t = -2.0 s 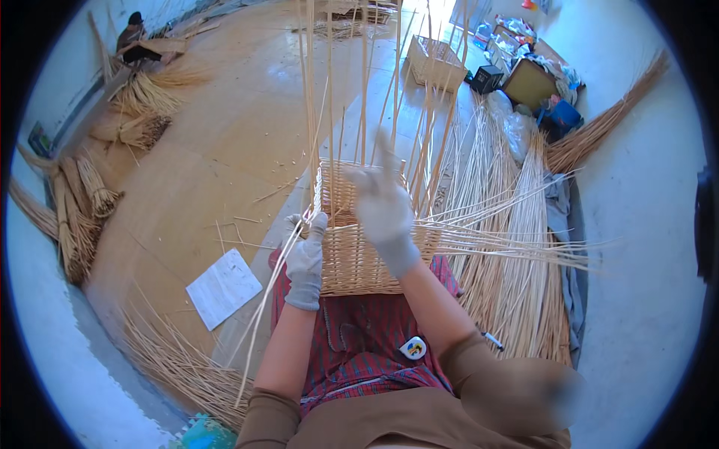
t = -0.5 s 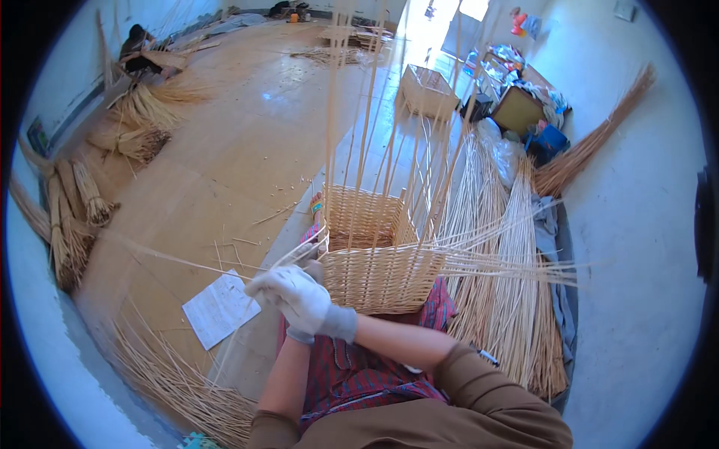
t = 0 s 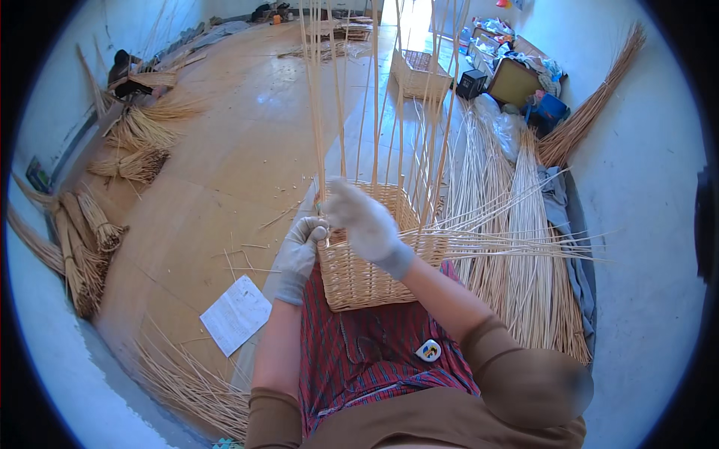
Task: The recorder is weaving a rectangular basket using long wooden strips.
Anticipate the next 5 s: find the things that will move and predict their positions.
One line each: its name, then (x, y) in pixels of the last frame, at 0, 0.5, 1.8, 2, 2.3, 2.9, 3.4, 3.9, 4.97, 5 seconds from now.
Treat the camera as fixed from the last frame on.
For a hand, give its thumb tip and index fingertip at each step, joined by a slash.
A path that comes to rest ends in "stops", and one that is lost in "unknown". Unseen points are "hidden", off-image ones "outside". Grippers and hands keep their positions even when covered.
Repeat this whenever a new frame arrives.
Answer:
rectangular wicker basket: (371, 251) (374, 246) (376, 245) (379, 245) (375, 247) (376, 249) (385, 239) (373, 250) stops
small tape measure: (428, 351) (428, 351) (428, 351) (428, 351) (428, 351) (428, 351) (436, 352) (415, 355) (384, 302) (385, 299)
left hand: (322, 226)/(323, 224) (362, 266)/(357, 234) (329, 263)/(322, 244) (331, 259)/(317, 238) (329, 251)/(320, 236) (320, 244)/(332, 232) (363, 231)/(354, 190) (427, 367)/(408, 321) (375, 270)/(381, 274) (374, 266)/(381, 270)
right hand: (342, 227)/(337, 176) (379, 212)/(381, 171) (300, 293)/(288, 274) (335, 301)/(322, 287) (380, 242)/(377, 235) (417, 327)/(400, 306) (426, 360)/(421, 333) (399, 369)/(398, 343) (472, 348)/(475, 343) (472, 347)/(475, 343)

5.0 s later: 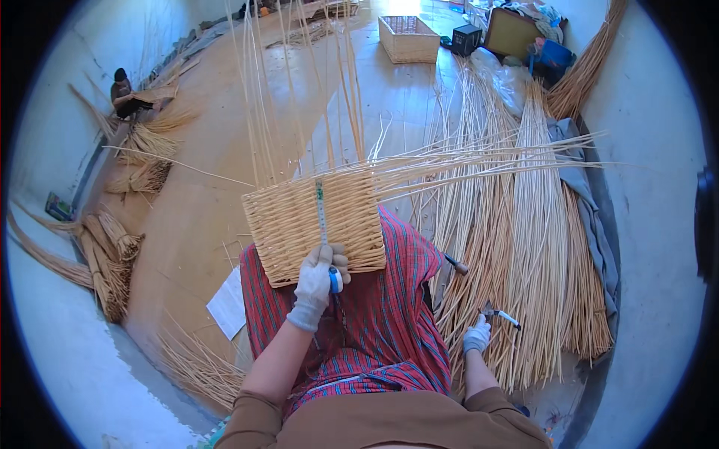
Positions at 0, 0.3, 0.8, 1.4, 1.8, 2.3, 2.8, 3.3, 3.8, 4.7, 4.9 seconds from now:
small tape measure: (335, 281) (345, 276) (356, 305) (364, 302) (326, 310) (329, 308) (339, 329) hidden hidden hidden hidden
red-handled pruning shears: (486, 314) (489, 317) (488, 314) (501, 297) (403, 304) (424, 307) (351, 297) (274, 234) (264, 232) (282, 211) (294, 202)
left hand: (326, 247)/(338, 250) (335, 240)/(348, 243) (344, 272)/(356, 275) (357, 270)/(367, 271) (316, 279)/(329, 281) (322, 278)/(330, 277) (332, 297)/(340, 301) (248, 249)/(245, 238) (246, 269)/(248, 262) (366, 231)/(358, 215) (375, 225)/(367, 216)
right hand: (476, 326)/(480, 321) (486, 331)/(488, 326) (484, 321)/(491, 314) (489, 312)/(505, 288) (409, 313)/(412, 291) (421, 315)/(435, 280) (362, 322)/(381, 271) (315, 261)/(312, 213) (304, 266)/(301, 224) (324, 184)/(324, 181) (330, 172)/(327, 170)

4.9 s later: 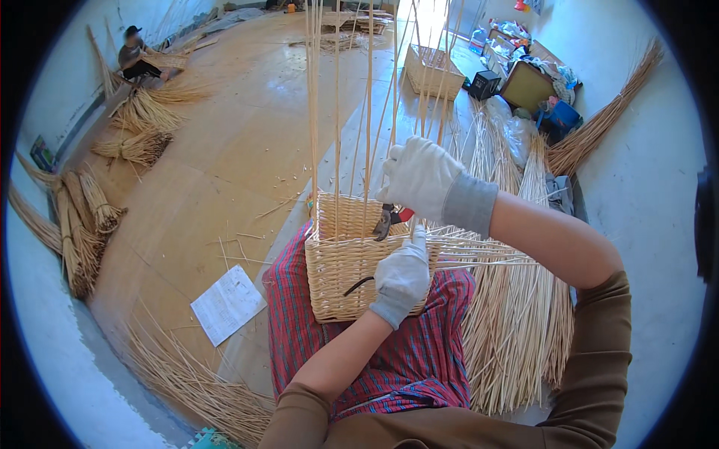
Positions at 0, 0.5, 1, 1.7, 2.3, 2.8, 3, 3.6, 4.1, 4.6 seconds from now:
small tape measure: hidden hidden hidden hidden hidden hidden hidden hidden (238, 414) (362, 335)
red-handled pruning shears: (390, 220) (412, 212) (423, 217) (425, 219) (440, 224) (461, 224) (459, 225) (499, 293) (495, 329) (489, 359)
left hand: (424, 253)/(416, 243) (448, 279)/(443, 277) (446, 294)/(445, 272) (458, 247)/(459, 236) (456, 237)/(452, 229) (490, 254)/(485, 253) (468, 248)/(465, 250) (276, 282)/(275, 270) (215, 386)/(199, 385) (364, 321)/(357, 315)
right hand: (406, 196)/(402, 192) (427, 194)/(424, 191) (445, 212)/(434, 201) (429, 202)/(424, 202) (452, 206)/(445, 203) (476, 202)/(471, 201) (475, 206)/(471, 204) (485, 309)/(495, 291) (470, 314)/(471, 306) (355, 347)/(347, 328)

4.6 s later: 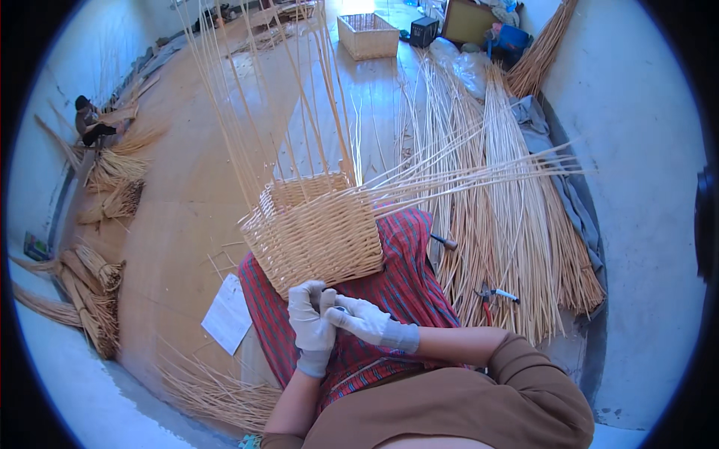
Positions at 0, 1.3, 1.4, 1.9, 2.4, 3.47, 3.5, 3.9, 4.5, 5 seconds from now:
rectangular wicker basket: (315, 231) (315, 231) (315, 231) (292, 227) (314, 212) (312, 221) (313, 219) (314, 222) (311, 222) (305, 220)
small tape measure: (326, 303) (398, 175) (405, 173) (409, 329) stops
left hand: (329, 289)/(322, 285) (225, 230)/(228, 236) (225, 233)/(220, 230) (329, 195)/(304, 174) (167, 205)/(192, 198) (340, 219)/(326, 185) (339, 217)/(326, 183) (311, 228)/(300, 191) (261, 248)/(239, 229) (262, 279)/(234, 259)
right hand: (327, 316)/(322, 301) (388, 175)/(394, 171) (394, 179)/(403, 177) (395, 307)/(394, 287) (363, 120)/(363, 121) (342, 197)/(351, 169) (342, 196)/(351, 169) (322, 198)/(331, 181) (365, 141)/(366, 131) (365, 181)/(361, 177)

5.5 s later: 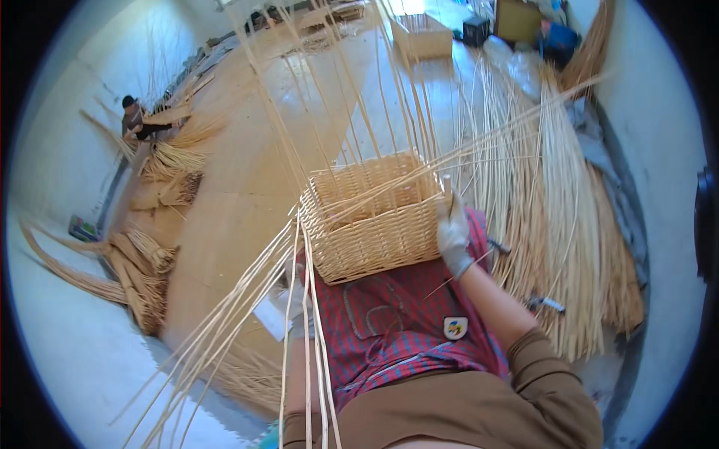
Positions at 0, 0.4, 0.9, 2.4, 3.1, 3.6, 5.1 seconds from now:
left hand: (296, 263)/(301, 254) (307, 283)/(300, 267) (255, 266)/(264, 255) (327, 235)/(302, 215) (342, 249)/(330, 237) (361, 221)/(361, 236) (396, 223)/(386, 213)
right hand: (439, 203)/(451, 187) (304, 357)/(289, 348) (381, 207)/(380, 237) (301, 164)/(298, 134) (435, 214)/(435, 211) (390, 178)/(391, 143) (417, 238)/(411, 233)

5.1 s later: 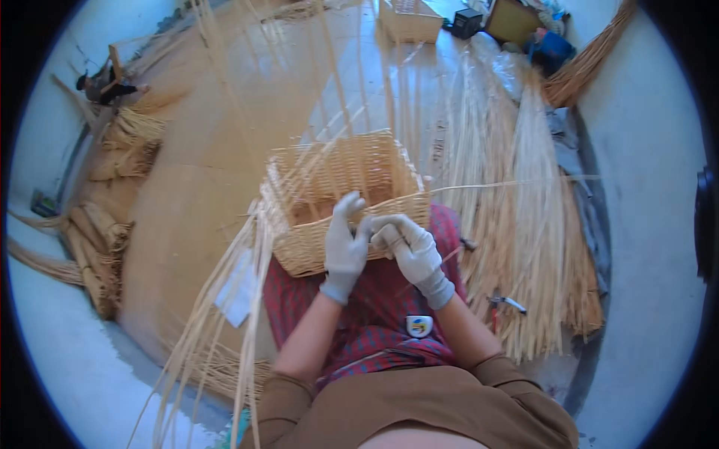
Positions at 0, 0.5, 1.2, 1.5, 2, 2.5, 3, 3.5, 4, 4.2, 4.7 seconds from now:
left hand: (367, 216)/(356, 204) (271, 253)/(262, 243) (283, 255)/(272, 251) (289, 245)/(280, 233) (307, 213)/(305, 219) (296, 208)/(287, 207) (354, 202)/(349, 202) (344, 186)/(317, 175) (391, 189)/(383, 194) (391, 206)/(380, 190) (265, 276)/(260, 267)
right hand: (388, 234)/(381, 228) (263, 180)/(315, 166) (311, 208)/(305, 197) (370, 217)/(367, 213) (352, 178)/(355, 156) (396, 203)/(394, 199) (394, 167)/(397, 138) (445, 183)/(455, 174) (470, 136)/(472, 124) (487, 164)/(487, 152) (297, 339)/(276, 327)

